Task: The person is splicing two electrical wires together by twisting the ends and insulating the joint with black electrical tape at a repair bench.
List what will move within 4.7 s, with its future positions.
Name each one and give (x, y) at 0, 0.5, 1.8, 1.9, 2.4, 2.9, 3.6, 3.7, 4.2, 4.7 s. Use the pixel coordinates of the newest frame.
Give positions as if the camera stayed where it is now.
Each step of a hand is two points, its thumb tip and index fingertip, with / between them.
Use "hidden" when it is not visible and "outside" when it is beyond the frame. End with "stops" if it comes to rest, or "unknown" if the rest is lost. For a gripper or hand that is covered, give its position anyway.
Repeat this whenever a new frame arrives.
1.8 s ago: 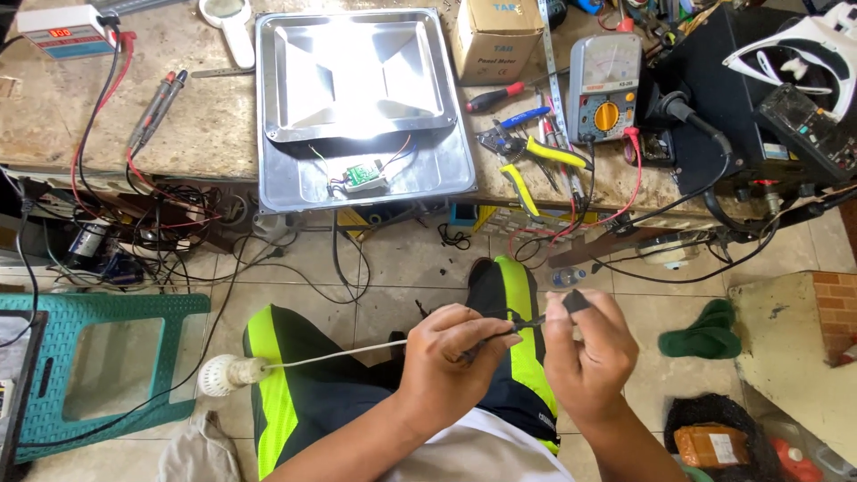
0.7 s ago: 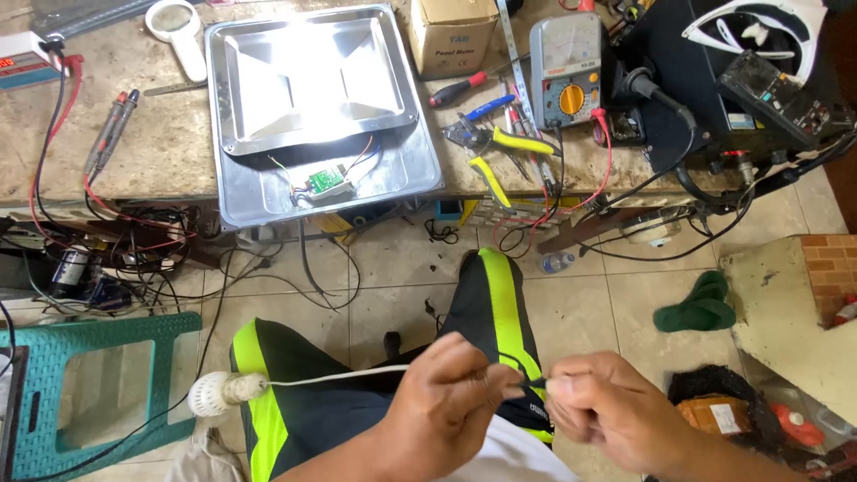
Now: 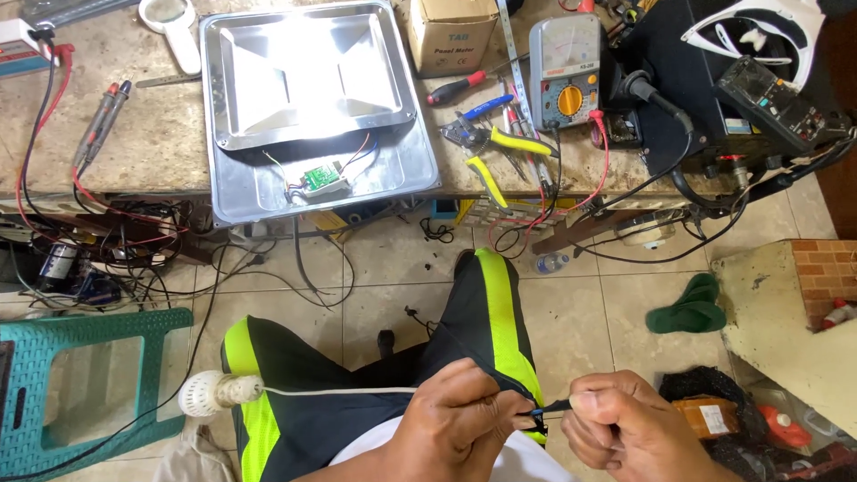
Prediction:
white light bulb with socket and white cord: (218, 392) (217, 388) (254, 384) (255, 377) (233, 382) (226, 388) (216, 397) (216, 398) (213, 405) (212, 408)
strip of black electrical tape: (558, 406) (562, 402) (561, 334) (561, 330) hidden hidden hidden hidden hidden hidden
strip of black electrical tape: hidden hidden hidden hidden hidden hidden hidden hidden (458, 302) (506, 314)
short blue wire: (536, 414) (536, 408) (490, 405) (482, 369) (460, 273) (461, 271) (469, 277) (462, 275) (472, 281) (480, 294)
left hand: (528, 413)/(531, 397) (527, 408)/(532, 397) (479, 403)/(474, 445) (472, 370)/(492, 405) (448, 293)/(470, 287) (453, 291)/(469, 284) (460, 297)/(476, 292) (458, 292)/(469, 291) (467, 311)/(475, 295) (453, 301)/(456, 281)
right hand: (579, 403)/(610, 437) (583, 395)/(611, 430) (659, 346)/(636, 343) (577, 335)/(585, 335) (522, 289)/(516, 274) (464, 326)/(469, 286) (505, 288)/(498, 295) (495, 302)/(494, 302) (467, 325)/(472, 317) (479, 331)/(498, 286)

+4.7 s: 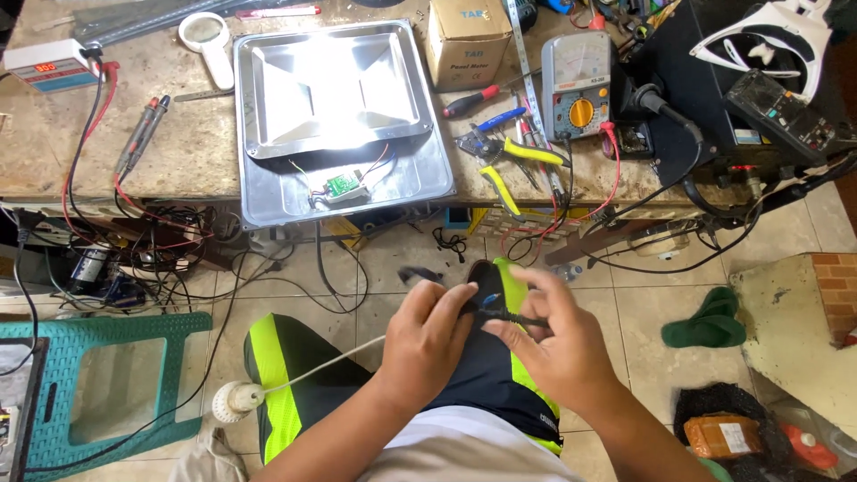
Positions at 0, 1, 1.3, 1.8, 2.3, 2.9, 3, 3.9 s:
strip of black electrical tape: (516, 319) (479, 324) (481, 326) (474, 332) (468, 337) (475, 320) (474, 322) (483, 278)
left hand: (464, 305)/(468, 286) (465, 307)/(464, 317) (459, 318)/(463, 327) (464, 335)/(464, 339) (436, 329)/(416, 316) (461, 324)/(464, 319) (460, 322)/(463, 318) (458, 318)/(466, 334)
right hand: (489, 335)/(508, 292) (487, 342)/(486, 329) (498, 325)/(500, 328) (499, 335)/(503, 338) (500, 329)/(500, 340) (496, 320)/(513, 312) (493, 318)/(508, 316) (489, 331)/(492, 339)

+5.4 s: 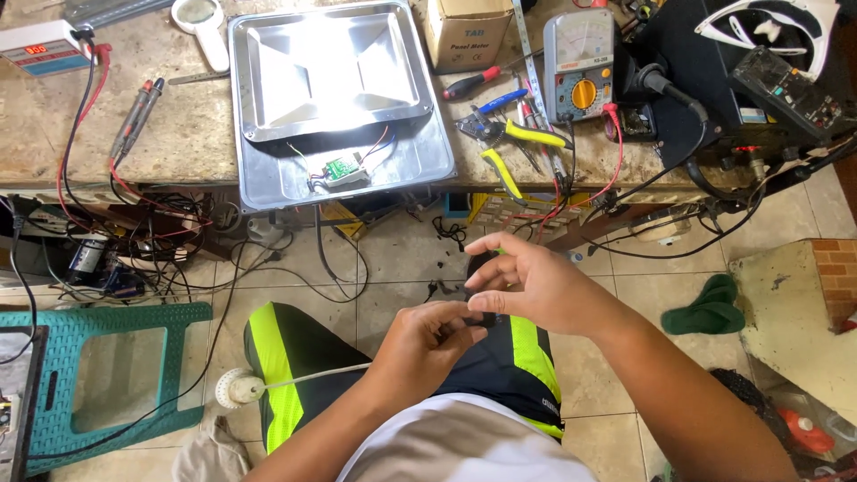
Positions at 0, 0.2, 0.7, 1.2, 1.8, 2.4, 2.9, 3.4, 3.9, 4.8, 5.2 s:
white light bulb with socket and white cord: (238, 388) (238, 388) (230, 372) (235, 375) (235, 380) (235, 376) (234, 384) (237, 378) (235, 377) (226, 381) (224, 374)
strip of black electrical tape: (475, 297) (458, 285) (477, 308) (472, 316) (447, 331) (461, 303) (476, 318) (477, 320) (478, 322) (470, 326) (413, 260)
short blue wire: hidden hidden (484, 274) (486, 296) (472, 279) (472, 282) hidden hidden hidden hidden hidden
left hand: (484, 332)/(482, 323) (481, 323)/(478, 319) (459, 299)/(467, 301) (461, 317)/(471, 315) (463, 288)/(467, 307) (459, 294)/(461, 310) (472, 319)/(486, 313) (479, 310)/(474, 311) (486, 370)/(484, 350) (473, 319)/(482, 315) (487, 313)/(478, 299)
right hand: (474, 304)/(466, 259) (477, 295)/(472, 266) (500, 329)/(504, 324) (506, 341)/(515, 345) (495, 362)/(508, 381) (496, 316)/(497, 283) (484, 321)/(479, 313) (497, 319)/(495, 316) (501, 288)/(502, 291) (496, 331)/(496, 322) (502, 308)/(502, 314)

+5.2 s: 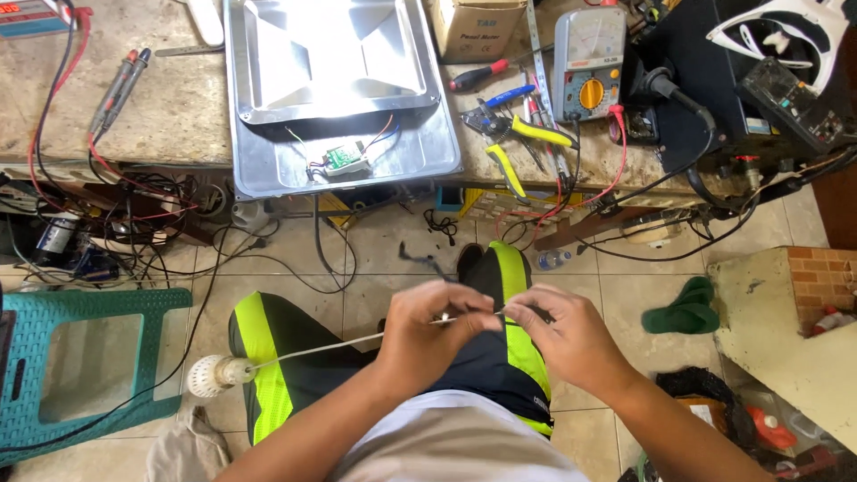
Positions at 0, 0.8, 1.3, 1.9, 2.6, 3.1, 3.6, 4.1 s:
white light bulb with socket and white cord: (218, 374) (229, 376) (259, 353) (233, 364) (222, 385) (205, 406) (209, 397) (201, 423)
left hand: (495, 316)/(487, 302) (487, 407)/(438, 375) (498, 441)/(422, 428) (417, 264)/(423, 261) (460, 267)/(446, 245) (436, 231)/(478, 246) (446, 260)/(466, 264) (412, 241)/(444, 244)
right hand: (507, 311)/(505, 316) (488, 380)/(494, 381) (490, 419)/(503, 415) (504, 372)/(501, 373) (470, 339)/(471, 349) (470, 355)/(468, 356) (472, 352)/(467, 352) (445, 358)/(443, 362)

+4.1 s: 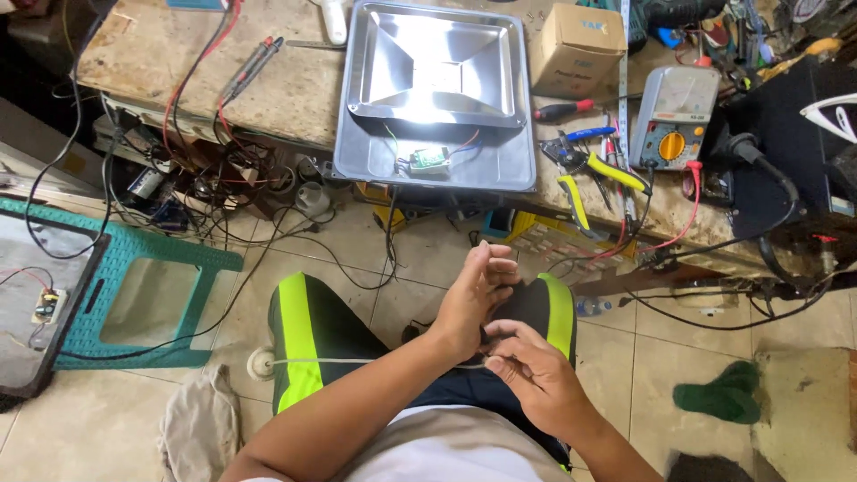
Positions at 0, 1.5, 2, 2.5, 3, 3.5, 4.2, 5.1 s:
white light bulb with socket and white cord: (264, 364) (277, 357) (268, 354) (243, 353) (246, 342) (273, 343) (277, 346) (269, 354)
short blue wire: hidden hidden hidden hidden (470, 292) (487, 302) (506, 346) (505, 330)
black power cord with plug: hidden (122, 131) (105, 135) hidden hidden hidden hidden hidden
left hand: (480, 246)/(508, 256) (127, 128)/(126, 130) (116, 145)/(117, 143) (158, 160)/(142, 148) (457, 307)/(468, 306) (457, 302)/(466, 297) (483, 352)/(487, 351) (503, 338)/(503, 337)
right hand: (491, 362)/(487, 367) (557, 292)/(529, 302) (529, 317)/(524, 329) (493, 308)/(489, 317) (487, 287)/(472, 290) (516, 319)/(514, 285) (533, 352)/(525, 350) (514, 336)/(503, 326)

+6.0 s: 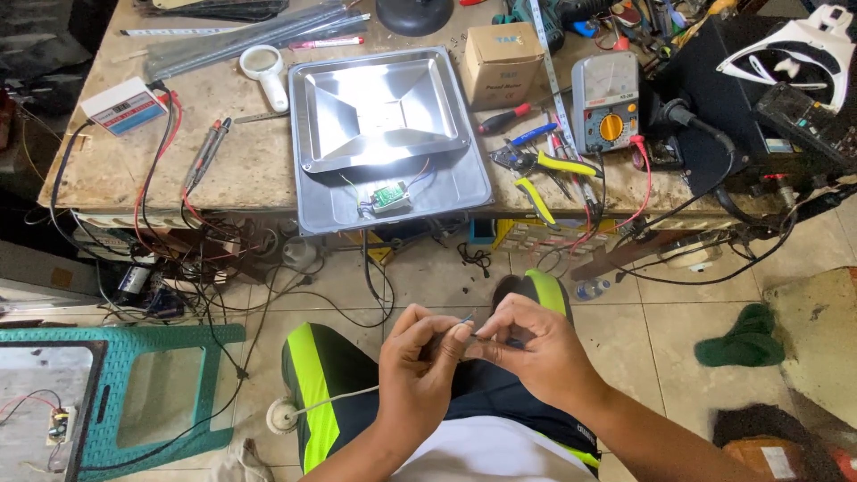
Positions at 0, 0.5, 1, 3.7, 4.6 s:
white light bulb with socket and white cord: (283, 415) (270, 424) hidden outside hidden
short blue wire: (473, 331) (439, 312) outside hidden (399, 317)
left hand: (466, 328)/(469, 331) (436, 320)/(441, 329) outside/(121, 454) outside (405, 334)/(406, 314)
right hand: (471, 350)/(480, 341) (494, 328)/(472, 316) (311, 419)/(305, 359) (483, 293)/(453, 282) (406, 310)/(409, 301)

